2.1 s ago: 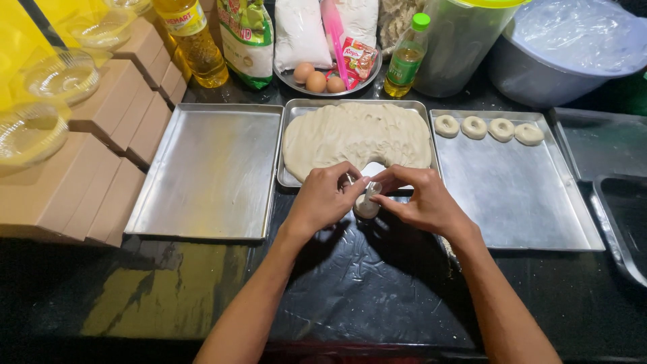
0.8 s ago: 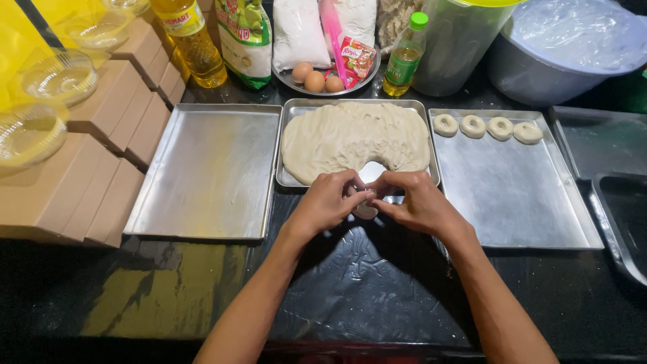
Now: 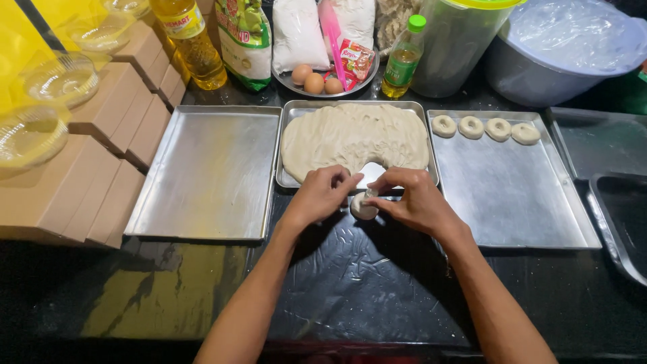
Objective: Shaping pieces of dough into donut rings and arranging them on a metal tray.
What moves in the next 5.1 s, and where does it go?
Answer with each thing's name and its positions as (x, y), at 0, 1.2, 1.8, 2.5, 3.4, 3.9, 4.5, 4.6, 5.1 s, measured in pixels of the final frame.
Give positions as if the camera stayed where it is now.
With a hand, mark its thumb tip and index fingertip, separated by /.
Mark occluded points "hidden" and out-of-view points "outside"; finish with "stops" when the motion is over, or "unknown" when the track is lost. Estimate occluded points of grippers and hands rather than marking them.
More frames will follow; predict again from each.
left hand: (360, 178)/(349, 189) (353, 221)/(359, 195) (354, 222)/(362, 190) (350, 217)/(359, 196) (351, 218)/(357, 196) (353, 224)/(359, 193) stops
right hand: (371, 203)/(375, 189) (366, 203)/(374, 193) (370, 210)/(362, 195) (361, 202)/(380, 196) (361, 202)/(378, 194) (369, 210)/(356, 192) (359, 211)/(361, 184) (367, 210)/(355, 189) (363, 203)/(371, 185)

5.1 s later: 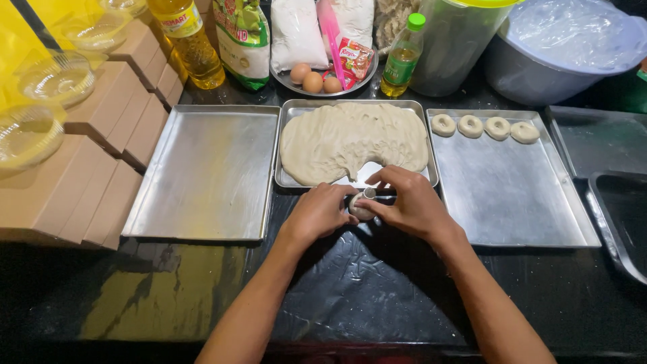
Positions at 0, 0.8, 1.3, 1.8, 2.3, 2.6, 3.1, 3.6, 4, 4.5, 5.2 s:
small metal tube cutter: (369, 195) (367, 197) (379, 186) (398, 225) hidden hidden hidden hidden hidden hidden hidden
left hand: (355, 223)/(359, 196) (353, 221)/(355, 195) (355, 220)/(357, 195) (342, 211)/(343, 196) (346, 183)/(347, 177) (349, 183)/(349, 179) (347, 183)/(347, 178) stops
right hand: (363, 203)/(371, 185) (371, 205)/(361, 189) (372, 190)/(387, 186) (389, 211)/(394, 208) (362, 220)/(359, 197) (361, 217)/(362, 200) (354, 214)/(358, 194) (352, 213)/(353, 191) (352, 215)/(356, 197) stops

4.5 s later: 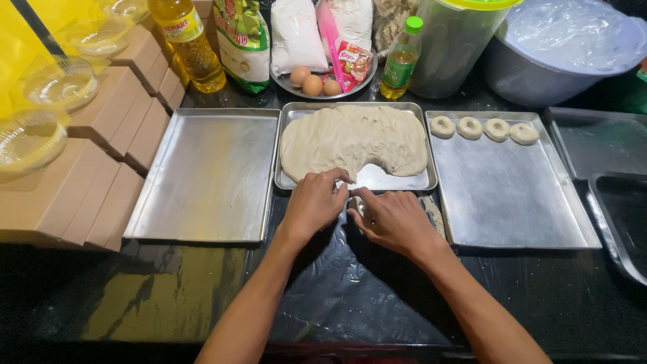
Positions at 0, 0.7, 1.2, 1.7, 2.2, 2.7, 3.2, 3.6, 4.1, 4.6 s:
small dough ring: (360, 207) (359, 208) (360, 208) (360, 208) (361, 210) (361, 208) (363, 205) (365, 197) (361, 194) (360, 190)
left hand: (344, 186)/(347, 180) (344, 186)/(347, 179) (345, 186)/(349, 181) (345, 186)/(349, 180) (345, 186)/(348, 178) (347, 183)/(347, 176) (350, 186)/(332, 201) (347, 170)/(361, 219) (338, 165)/(372, 179) (337, 160)/(374, 175)
right hand: (354, 214)/(361, 198) (351, 216)/(358, 198) (350, 215)/(359, 198) (349, 217)/(358, 199) (358, 225)/(353, 193) (360, 222)/(355, 195) (362, 211)/(360, 192) (367, 197)/(366, 184) (360, 215)/(362, 195) (361, 209)/(361, 196)

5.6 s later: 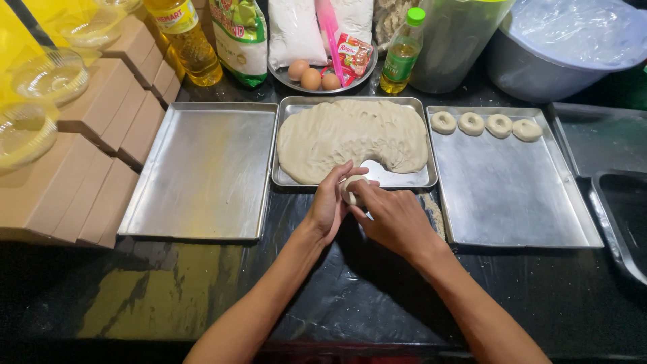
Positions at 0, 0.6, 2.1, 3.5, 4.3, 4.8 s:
left hand: (345, 163)/(369, 169) (337, 159)/(362, 165) (342, 159)/(370, 168) (335, 161)/(354, 159) stops
right hand: (353, 209)/(361, 194) (357, 211)/(352, 165) (354, 218)/(349, 170) (346, 218)/(351, 197) (344, 215)/(350, 206) (355, 197)/(359, 170)

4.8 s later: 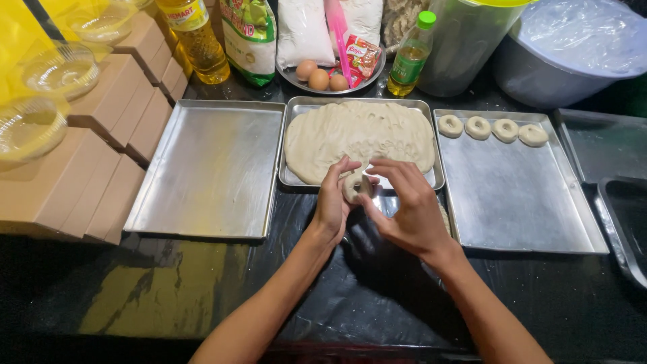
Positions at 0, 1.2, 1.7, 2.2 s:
left hand: (341, 159)/(361, 163) (345, 159)/(368, 162) (337, 157)/(356, 160) (320, 150)/(351, 154)
right hand: (364, 197)/(369, 171) (366, 195)/(367, 171) (359, 199)/(359, 173) (370, 180)/(364, 171)

